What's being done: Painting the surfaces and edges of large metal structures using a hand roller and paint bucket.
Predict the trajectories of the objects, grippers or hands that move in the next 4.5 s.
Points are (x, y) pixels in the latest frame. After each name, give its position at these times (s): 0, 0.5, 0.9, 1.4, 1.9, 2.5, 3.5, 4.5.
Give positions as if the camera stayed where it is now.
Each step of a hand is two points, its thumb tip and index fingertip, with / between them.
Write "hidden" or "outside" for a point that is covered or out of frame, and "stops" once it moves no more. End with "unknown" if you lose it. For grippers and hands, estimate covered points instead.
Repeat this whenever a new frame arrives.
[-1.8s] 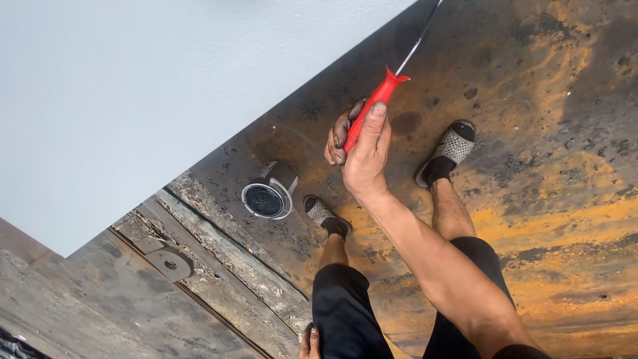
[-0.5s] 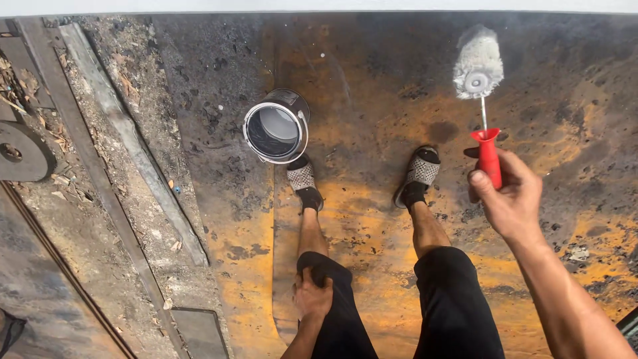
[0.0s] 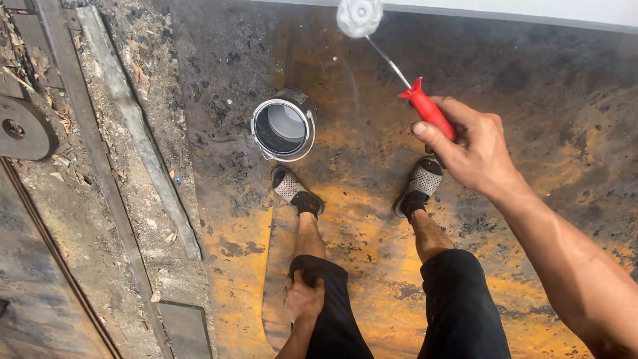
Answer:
small paint roller with red handle: (413, 92) (586, 130) (384, 84) (113, 46) (94, 77) outside outside (113, 74)
left hand: (320, 276)/(301, 266) (300, 271)/(284, 263) (293, 273)/(278, 266) (263, 270)/(252, 265) (249, 264)/(242, 257) (240, 263)/(235, 258) (241, 262)/(236, 256) (251, 261)/(241, 250)
right hand: (425, 124)/(433, 99) (566, 160)/(572, 142) (386, 118)/(392, 104) (124, 73)/(146, 70) (101, 102)/(128, 97) outside/(8, 103) outside (109, 96)/(107, 114)

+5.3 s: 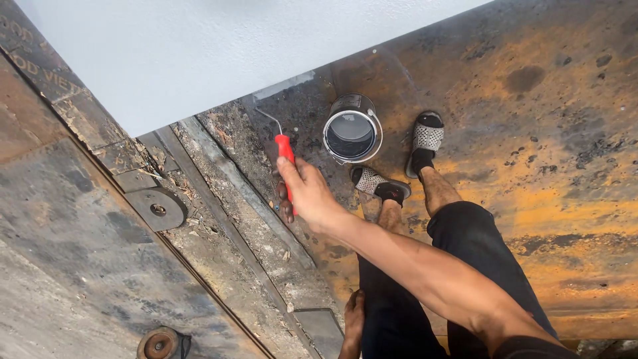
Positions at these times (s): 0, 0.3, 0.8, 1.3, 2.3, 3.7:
small paint roller with red handle: (282, 141) (304, 135) (340, 144) (423, 159) (418, 106) outside
left hand: (362, 293)/(363, 292) (363, 290)/(364, 288) (364, 290)/(366, 288) (355, 289)/(357, 287) (290, 292)/(293, 287) (335, 277)/(330, 271)
right hand: (280, 167)/(275, 182) (304, 161)/(296, 176) (343, 163)/(329, 178) (423, 186)/(406, 197) (421, 136)/(393, 137) outside

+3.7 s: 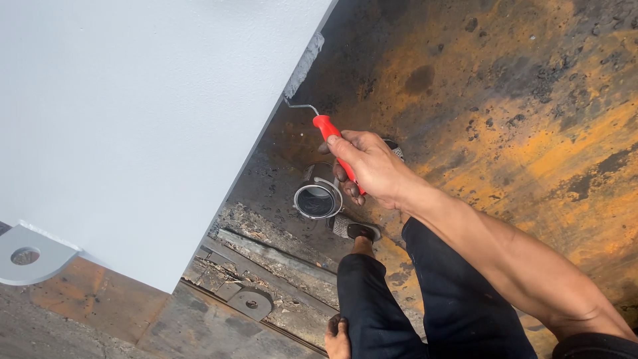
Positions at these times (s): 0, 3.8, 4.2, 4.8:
small paint roller with red handle: (322, 122) outside (486, 252) (339, 232)
right hand: (338, 140)/(325, 154) outside (514, 263)/(504, 249) (351, 246)/(355, 234)

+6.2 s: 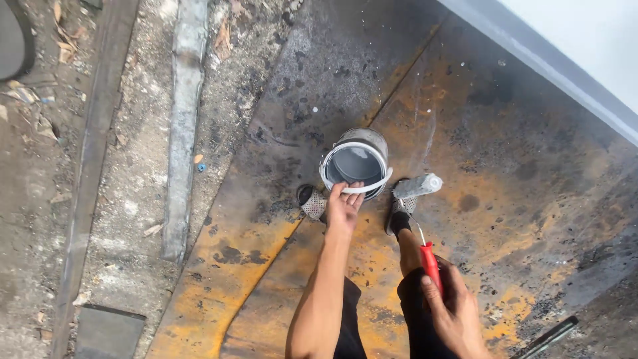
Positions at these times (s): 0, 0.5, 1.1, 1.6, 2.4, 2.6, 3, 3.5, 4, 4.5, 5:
small paint roller with red handle: (426, 247) (297, 183) outside outside outside outside hidden hidden outside outside outside
metal paint bucket with white handle: (357, 165) (210, 138) outside outside outside outside stops
left hand: (343, 185)/(348, 185) (212, 148)/(214, 140) outside outside outside outside unknown
right hand: (427, 280)/(437, 260) (294, 226)/(304, 204) outside outside outside unknown

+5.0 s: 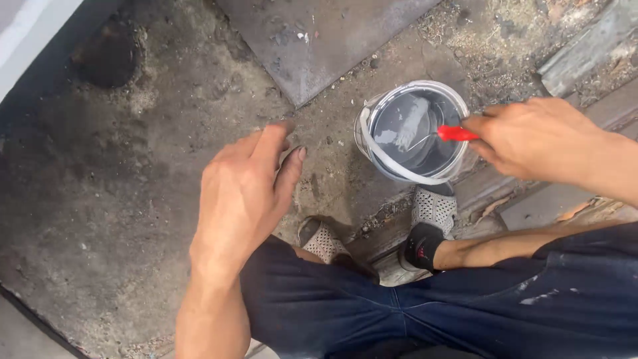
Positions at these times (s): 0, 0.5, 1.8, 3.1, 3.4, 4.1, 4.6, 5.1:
small paint roller with red handle: (444, 133) (414, 139) (478, 150) (481, 159) (512, 103) outside (94, 41) outside
left hand: (302, 153)/(291, 129) (380, 219)/(382, 213) (378, 227)/(374, 219) (374, 279)/(372, 272) (378, 273)/(373, 267) (358, 263)/(358, 254) (361, 254)/(361, 241) (360, 269)/(360, 256)
right hand: (478, 150)/(479, 131) (435, 146)/(434, 142) (505, 160)/(518, 156) (502, 189)/(526, 164) (523, 156)/(512, 150) outside (56, 135)/(43, 89) outside

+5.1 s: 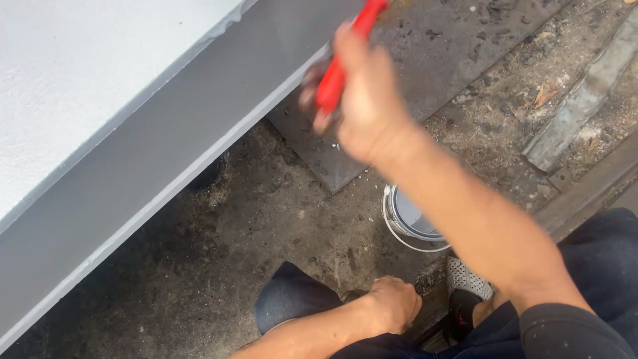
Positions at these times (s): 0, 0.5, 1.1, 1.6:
small paint roller with red handle: (375, 6) (418, 8) outside outside
left hand: (405, 322)/(402, 311) (401, 320)/(398, 311) (407, 326)/(397, 309) (402, 303)/(386, 286)
right hand: (334, 47)/(320, 67) (388, 36)/(379, 50) outside/(424, 7) (503, 11)/(497, 26)

